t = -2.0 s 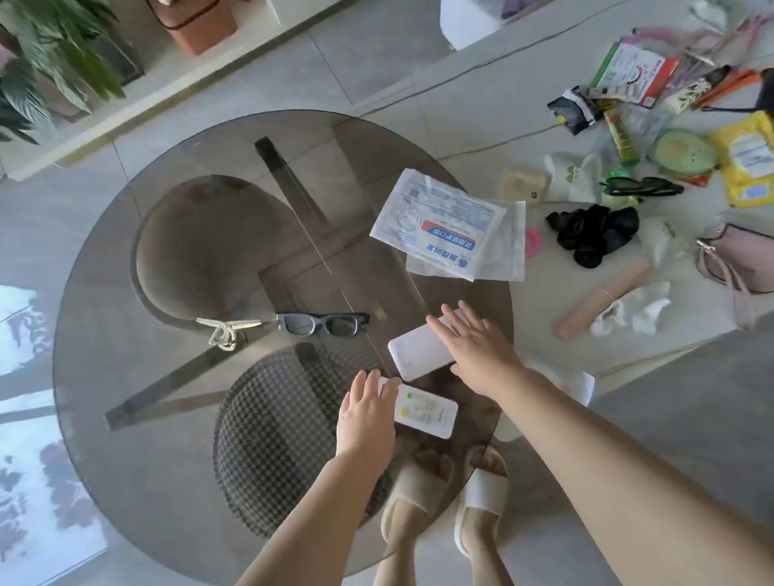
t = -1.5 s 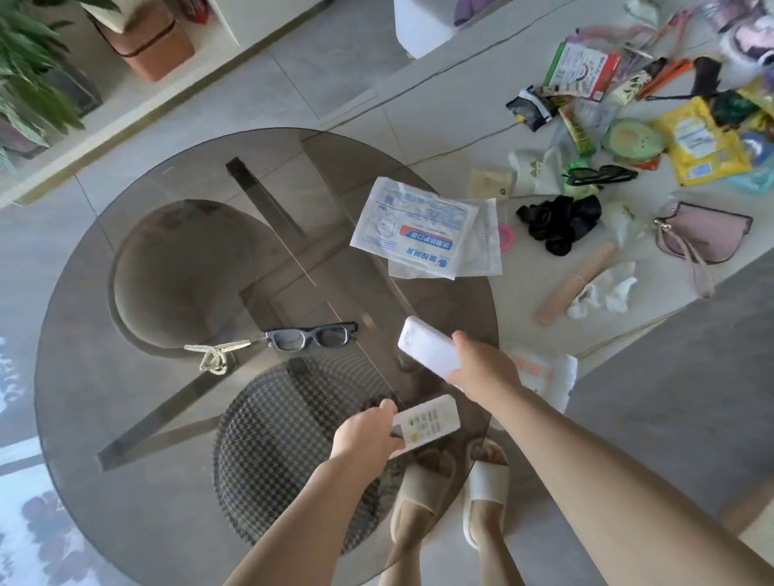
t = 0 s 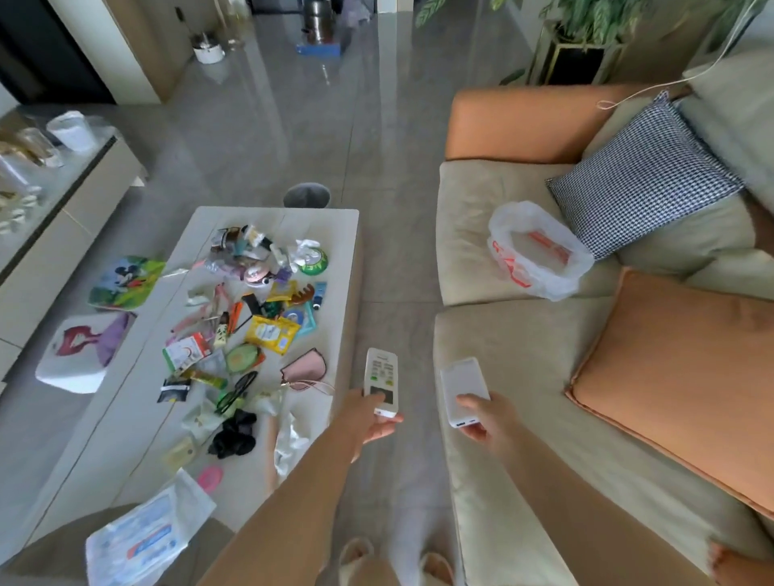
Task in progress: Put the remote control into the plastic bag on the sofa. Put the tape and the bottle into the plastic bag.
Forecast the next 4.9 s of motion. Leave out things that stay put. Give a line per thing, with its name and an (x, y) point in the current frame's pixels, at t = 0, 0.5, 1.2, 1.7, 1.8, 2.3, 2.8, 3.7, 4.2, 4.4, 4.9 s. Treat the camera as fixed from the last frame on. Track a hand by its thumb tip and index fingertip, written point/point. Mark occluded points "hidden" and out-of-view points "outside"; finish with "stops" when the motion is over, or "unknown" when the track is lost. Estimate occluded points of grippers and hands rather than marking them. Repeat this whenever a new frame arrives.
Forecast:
white remote control: (381, 382) (389, 301) (422, 224) (447, 187) (452, 182) (482, 185) (523, 212) (533, 241) stops
white power bank: (464, 390) (458, 325) (478, 259) (487, 233) (489, 227) (510, 225) (536, 245) (538, 261) stops
left hand: (383, 398)/(385, 392) (390, 300)/(389, 304) (426, 223)/(424, 227) (446, 189)/(447, 187) (449, 185)/(451, 182) (476, 185)/(478, 187) (517, 211)/(519, 212) (518, 238)/(528, 245) (508, 246)/(513, 251) (490, 258)/(495, 266) (430, 257)/(433, 266)
right hand: (457, 399)/(460, 396) (448, 325)/(451, 324) (471, 252)/(474, 254) (479, 218)/(483, 228) (481, 211)/(483, 222) (505, 208)/(504, 217) (537, 235)/(534, 237) (527, 249)/(532, 259) (509, 254)/(514, 262) (487, 265)/(489, 274) (422, 255)/(420, 263)

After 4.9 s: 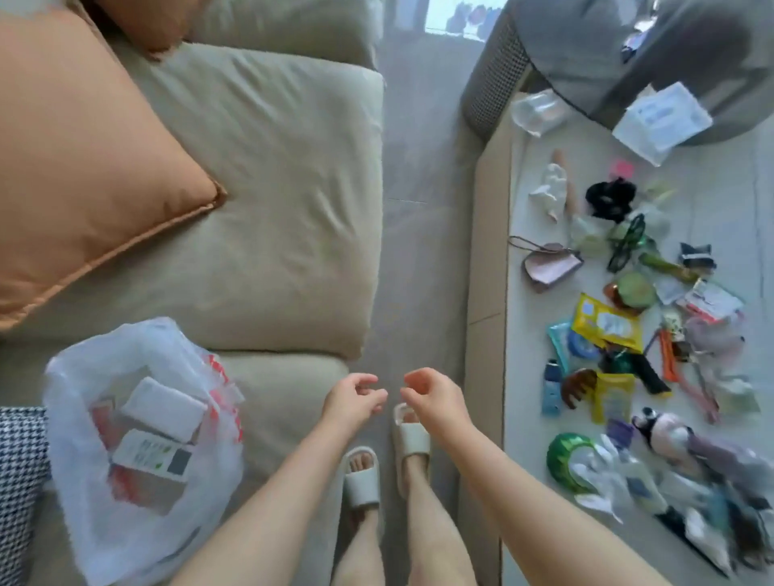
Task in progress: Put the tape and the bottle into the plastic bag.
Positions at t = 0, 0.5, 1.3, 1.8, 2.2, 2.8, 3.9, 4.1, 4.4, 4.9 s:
green patterned tape roll: (573, 462) (573, 462) (574, 462) (561, 465) (559, 466) (553, 470) (184, 456) (156, 460) (171, 465) (151, 473)
clear bottle with white glove: (625, 481) (625, 481) (625, 481) (625, 477) (601, 469) (583, 469) (254, 396) (195, 402) (176, 408) (192, 411)
left hand: (382, 395)/(376, 383) (506, 468)/(499, 455) (581, 467)/(556, 428) (570, 469)/(544, 443) (566, 468)/(541, 441) (582, 475)/(541, 448) (154, 473)/(147, 465) (124, 472)/(117, 472) (136, 474)/(112, 470) (121, 490)/(84, 483)
right hand: (402, 389)/(403, 380) (546, 486)/(543, 478) (598, 494)/(623, 474) (636, 498)/(643, 495) (610, 481)/(616, 484) (594, 478)/(596, 471) (235, 440)/(245, 424) (155, 448)/(173, 431) (144, 440)/(163, 428) (183, 430)/(177, 409)

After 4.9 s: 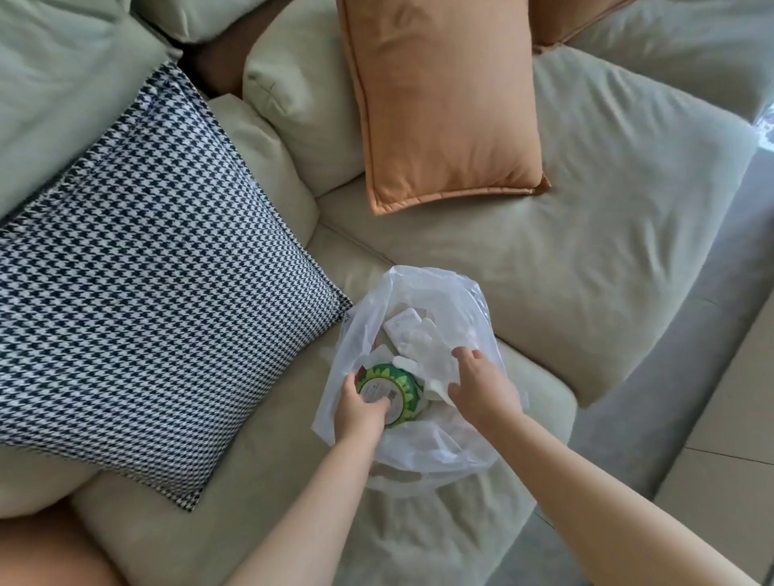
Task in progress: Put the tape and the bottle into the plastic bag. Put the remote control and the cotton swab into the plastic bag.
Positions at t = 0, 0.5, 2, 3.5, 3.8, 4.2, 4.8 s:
black remote control: outside outside outside outside outside outside (424, 413)
pack of cotton swabs: hidden hidden outside outside outside outside (520, 435)
left hand: (384, 396)/(350, 369) (512, 427)/(495, 410) outside outside outside outside (416, 435)/(426, 471)
right hand: (463, 378)/(457, 356) (545, 432)/(540, 408) outside outside outside outside (539, 455)/(540, 470)

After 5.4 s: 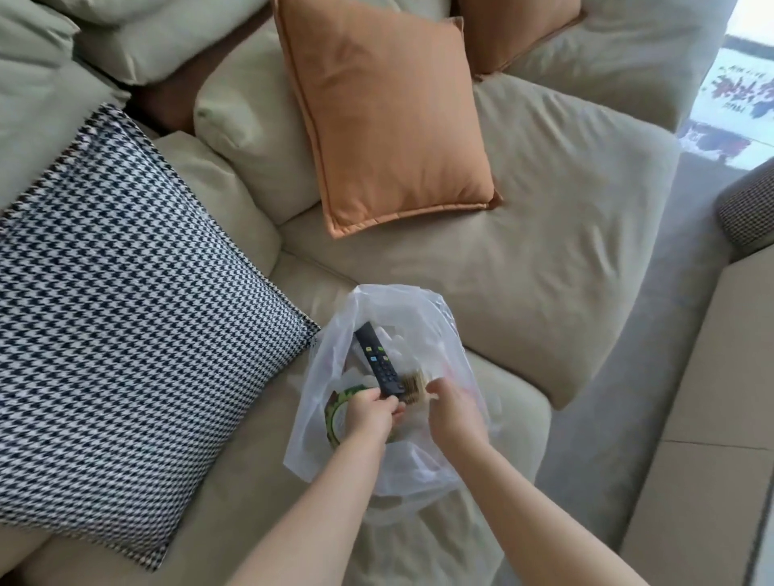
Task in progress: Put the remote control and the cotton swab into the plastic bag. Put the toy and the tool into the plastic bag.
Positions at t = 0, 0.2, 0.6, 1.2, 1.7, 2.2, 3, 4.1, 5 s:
left hand: (393, 401)/(395, 396) (408, 413)/(401, 401) (515, 502)/(508, 487) outside outside outside outside outside outside
right hand: (443, 397)/(431, 387) (450, 417)/(440, 413) (596, 505)/(583, 504) outside outside outside outside outside outside

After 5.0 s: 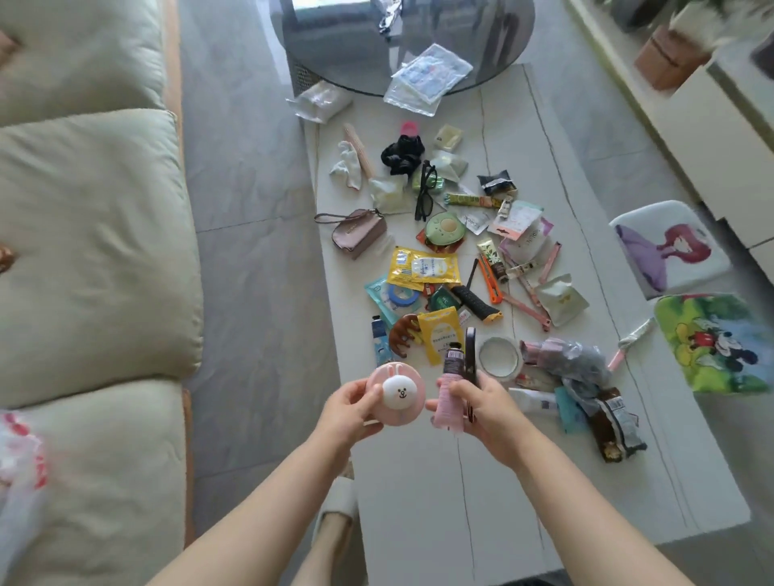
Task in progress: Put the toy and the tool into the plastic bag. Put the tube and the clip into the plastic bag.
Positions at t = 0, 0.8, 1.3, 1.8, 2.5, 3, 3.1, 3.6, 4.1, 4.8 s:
round pink bunny toy: (395, 394) (37, 551) outside outside outside stops
pink tube with black tool: (457, 384) (97, 497) outside outside outside stops
blue hand cream tube: (381, 340) (381, 340) (381, 340) (381, 340) (381, 340) (381, 340) (381, 340) (381, 340) (380, 344) (354, 349)
left hand: (380, 384)/(382, 382) outside outside outside (23, 530)/(14, 540) (263, 506)/(258, 503) (294, 489)/(290, 484) (357, 385)/(353, 378) (384, 331)/(369, 330) (360, 340)/(354, 337)
right hand: (445, 387)/(439, 375) (38, 521)/(50, 519) outside outside (64, 483)/(87, 479) (359, 456)/(365, 449) (386, 449)/(392, 442) (415, 408)/(417, 409) (402, 364)/(407, 363) (388, 318)/(421, 321)

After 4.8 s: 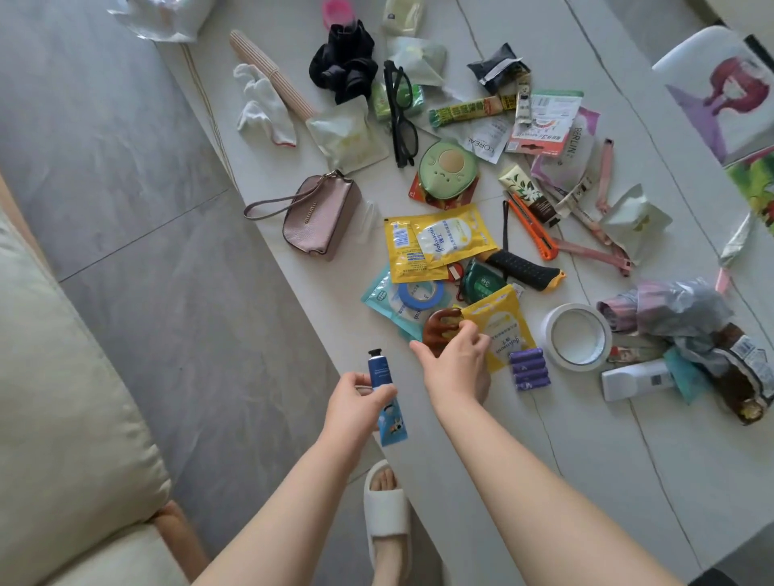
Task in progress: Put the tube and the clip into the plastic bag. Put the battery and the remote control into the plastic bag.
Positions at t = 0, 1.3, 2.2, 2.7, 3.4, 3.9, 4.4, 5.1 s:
blue hand cream tube: (386, 398) (385, 423) outside hidden outside outside outside outside
brown claw clip with teal tube: (443, 329) (441, 369) outside hidden outside outside outside outside
left hand: (391, 387)/(380, 381) (391, 415)/(381, 410) unknown
right hand: (418, 338)/(464, 324) (435, 390)/(443, 385) unknown

